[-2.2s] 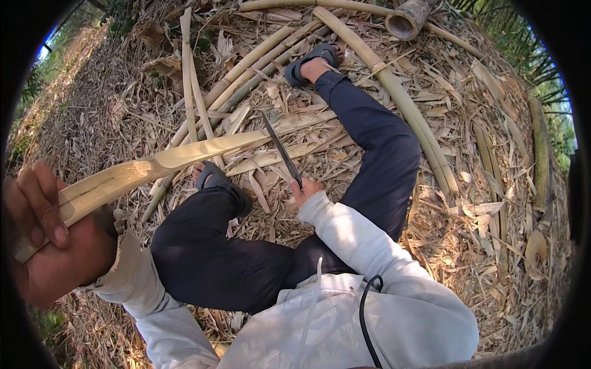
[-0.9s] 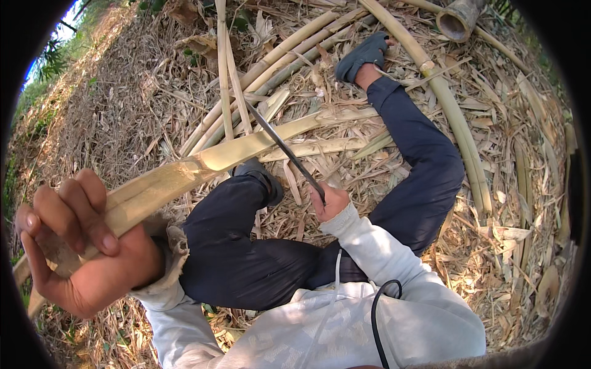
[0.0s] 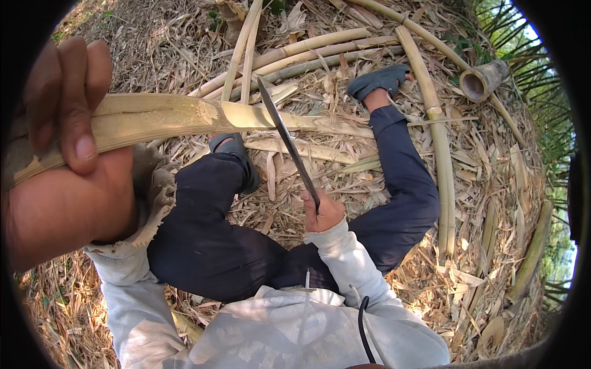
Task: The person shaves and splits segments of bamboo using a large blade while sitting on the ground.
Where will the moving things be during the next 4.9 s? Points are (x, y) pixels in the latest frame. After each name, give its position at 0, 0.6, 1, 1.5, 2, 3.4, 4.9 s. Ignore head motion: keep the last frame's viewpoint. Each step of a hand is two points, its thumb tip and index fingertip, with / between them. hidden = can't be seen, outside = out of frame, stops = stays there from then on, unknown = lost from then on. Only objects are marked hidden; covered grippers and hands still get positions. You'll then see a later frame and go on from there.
split bamboo strip: (199, 114) (185, 111) (201, 105) (198, 107) (196, 103) (153, 113) (239, 155)
large dark-bladed knife: (291, 148) (313, 140) (313, 138) (315, 144) (300, 134) (315, 145) (280, 150)
right hand: (306, 192)/(308, 191) (315, 173)/(319, 180) (315, 171)/(318, 180) (319, 173)/(323, 184) (313, 164)/(312, 179) (310, 171)/(314, 177) (305, 190)/(307, 190)

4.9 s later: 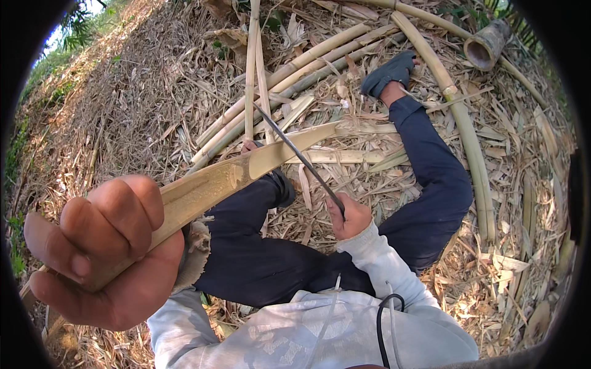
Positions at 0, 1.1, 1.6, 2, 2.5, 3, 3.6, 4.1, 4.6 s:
split bamboo strip: (222, 178) (200, 160) (153, 143) (125, 132) (153, 106) (157, 138) (165, 160) (186, 153) (200, 148)
large dark-bladed knife: (303, 160) (327, 139) (341, 142) (350, 146) (349, 148) (282, 119) (268, 137) (324, 149) (278, 156)
left hand: (47, 290)/(81, 269) (39, 230)/(63, 216) (27, 193)/(65, 143) unknown
right hand: (332, 194)/(335, 194) (338, 169)/(342, 174) (347, 167)/(347, 178) (353, 169)/(354, 179) (353, 171)/(360, 179) (305, 186)/(305, 188) (299, 206)/(301, 203) (332, 197)/(334, 210) (310, 213)/(315, 215)

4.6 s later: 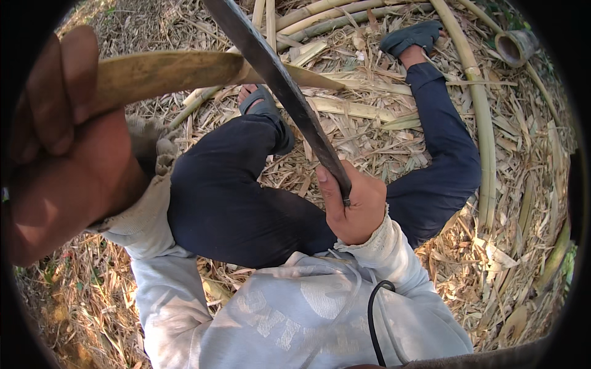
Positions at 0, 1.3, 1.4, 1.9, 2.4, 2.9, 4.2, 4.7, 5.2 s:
split bamboo strip: (194, 69) (220, 98) (216, 88) (212, 98) (202, 88) (187, 85) (170, 78) (137, 46) (116, 83)
large dark-bladed knife: (288, 97) (311, 116) (352, 118) (335, 96) (345, 108) (321, 99) (344, 110) (350, 106) (356, 111)
right hand: (320, 167)/(325, 169) (328, 146)/(332, 153) (342, 145)/(346, 154) (336, 141)/(339, 150) (342, 142)/(346, 151) (338, 139)/(341, 142) (342, 132)/(347, 142) (348, 130)/(347, 139) (358, 132)/(354, 136)

